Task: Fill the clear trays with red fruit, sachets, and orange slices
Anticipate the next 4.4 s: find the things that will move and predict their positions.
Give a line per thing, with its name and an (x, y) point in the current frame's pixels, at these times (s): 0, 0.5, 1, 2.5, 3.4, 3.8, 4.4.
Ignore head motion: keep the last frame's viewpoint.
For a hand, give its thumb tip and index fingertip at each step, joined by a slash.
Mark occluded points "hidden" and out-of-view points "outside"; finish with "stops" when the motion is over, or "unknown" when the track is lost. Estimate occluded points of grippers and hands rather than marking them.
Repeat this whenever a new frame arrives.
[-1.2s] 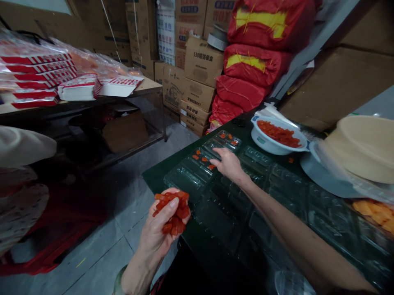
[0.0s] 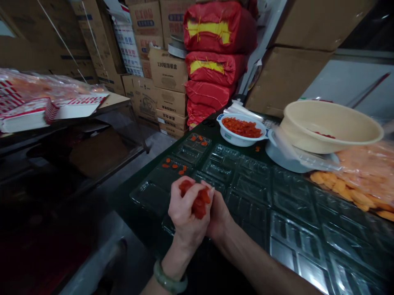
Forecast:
handful of red fruit: (196, 199) (168, 197) (171, 204) (164, 211) (119, 249) (115, 253) (117, 254)
small bunch of red fruit: hidden (221, 169) (227, 145) hidden (222, 171) (216, 175) (207, 182)
left hand: (208, 191)/(207, 188) (167, 175)/(173, 186) (175, 186)/(177, 199) (167, 192)/(169, 206) (117, 226)/(127, 235) (115, 227)/(125, 238) (117, 230)/(125, 245)
right hand: (200, 184)/(194, 185) (216, 160)/(215, 164) (224, 140)/(221, 144) (234, 145)/(235, 149) (207, 173)/(215, 175) (197, 177)/(199, 180) (199, 177)/(200, 175)

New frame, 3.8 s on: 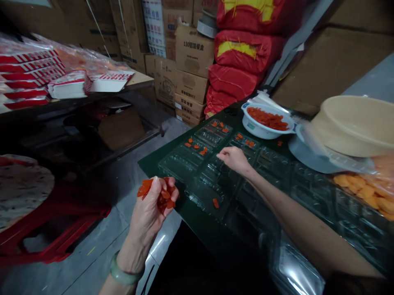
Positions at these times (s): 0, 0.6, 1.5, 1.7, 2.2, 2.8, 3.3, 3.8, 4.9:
handful of red fruit: (159, 195) (162, 196) (160, 200) (163, 202) (165, 204) (165, 204) (162, 206) (162, 210) (208, 177)
small bunch of red fruit: (239, 157) (229, 162) (239, 159) hidden hidden hidden hidden hidden hidden
left hand: (161, 176)/(165, 188) (163, 178)/(165, 193) (161, 181)/(165, 196) (163, 183)/(166, 198) (166, 185)/(170, 199) (167, 185)/(170, 203) (163, 187)/(167, 204) (164, 192)/(167, 210) (216, 164)/(206, 179)
right hand: (218, 157)/(220, 160) (221, 156)/(222, 155) (231, 153)/(232, 153) (231, 162)/(227, 158) (225, 163)/(223, 159) (229, 160)/(232, 168) (233, 166)/(234, 166) (231, 180)/(231, 184) (272, 144)/(272, 148)

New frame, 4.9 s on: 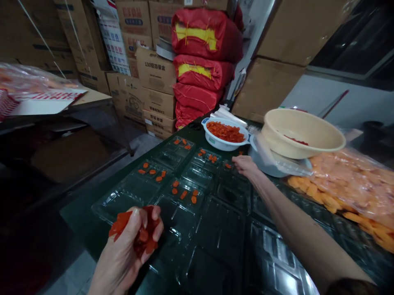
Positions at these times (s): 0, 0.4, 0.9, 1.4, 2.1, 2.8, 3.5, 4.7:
handful of red fruit: (139, 229) (129, 237) (122, 243) (129, 242) (172, 268) (171, 253) (194, 244) (162, 290)
left hand: (146, 211)/(141, 229) (137, 214)/(132, 240) (129, 219)/(123, 246) (135, 217)/(130, 243) (191, 244)/(186, 267) (188, 229)/(186, 250) (212, 248)/(205, 255) (176, 253)/(181, 262)
right hand: (231, 159)/(232, 162) (233, 164)/(231, 162) (245, 154)/(244, 154) (238, 160)/(243, 153) (232, 171)/(231, 174) (233, 171)/(235, 174) (191, 263)/(186, 231) (215, 209)/(212, 207)

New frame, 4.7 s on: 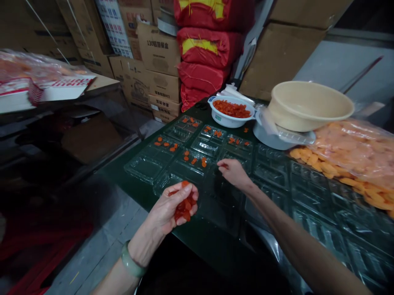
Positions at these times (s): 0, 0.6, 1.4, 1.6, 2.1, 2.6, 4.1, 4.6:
handful of red fruit: (183, 205) (184, 211) (203, 229) (207, 226) (201, 214) (226, 209) (206, 188) (205, 186)
red fruit piece: hidden hidden hidden (217, 191) (228, 175) stops
left hand: (192, 185)/(195, 192) (194, 189)/(195, 198) (210, 197)/(215, 216) (214, 194)/(220, 212) (207, 196)/(211, 190) (244, 213)/(240, 203) (217, 175)/(216, 172) (218, 173)/(215, 174)
right hand: (220, 169)/(218, 169) (222, 165)/(218, 159) (210, 204)/(208, 209) (219, 188)/(219, 197) (245, 168)/(243, 162) (239, 190)/(228, 192) (272, 143)/(271, 145) (268, 142)/(268, 147)

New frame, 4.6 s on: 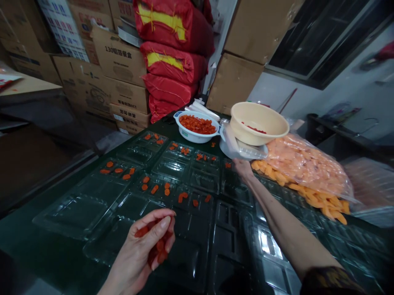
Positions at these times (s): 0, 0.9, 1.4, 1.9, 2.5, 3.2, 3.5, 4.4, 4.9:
handful of red fruit: (156, 241) (210, 254) (202, 243) (230, 265) (220, 241) (195, 213) (195, 215) (172, 266) (117, 286)
left hand: (175, 218)/(173, 214) (217, 220)/(216, 238) (219, 222)/(212, 215) (235, 248)/(250, 242) (233, 222)/(234, 218) (205, 194)/(198, 194) (206, 198)/(198, 198) (182, 236)/(181, 235) (130, 255)/(131, 252)
right hand: (233, 158)/(233, 163) (221, 221)/(220, 229) (240, 179)/(234, 182) (227, 219)/(225, 233) (230, 222)/(229, 224) (251, 164)/(251, 165) (248, 165)/(250, 167) (193, 239)/(184, 250) (211, 197)/(211, 199)

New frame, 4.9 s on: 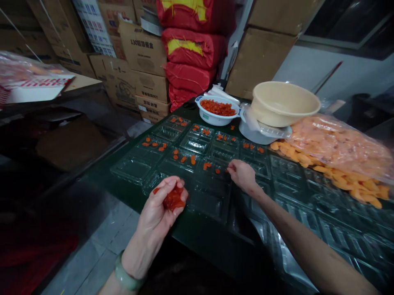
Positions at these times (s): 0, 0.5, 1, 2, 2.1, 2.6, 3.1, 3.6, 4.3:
handful of red fruit: (172, 197) (190, 194) (187, 195) (221, 225) (231, 223) (236, 200) (226, 195) (232, 198) (254, 211)
left hand: (178, 183)/(177, 183) (190, 177)/(193, 178) (190, 179)/(190, 180) (229, 212)/(228, 222) (243, 221)/(239, 233) (243, 185)/(239, 188) (227, 178)/(232, 184) (239, 188)/(236, 185) (257, 188)/(253, 200)
right hand: (230, 169)/(229, 170) (210, 178)/(201, 187) (197, 191)/(195, 198) (215, 208)/(208, 207) (227, 215)/(221, 218) (253, 183)/(248, 177) (262, 272)/(253, 275) (245, 182)/(241, 175) (257, 205)/(252, 204)

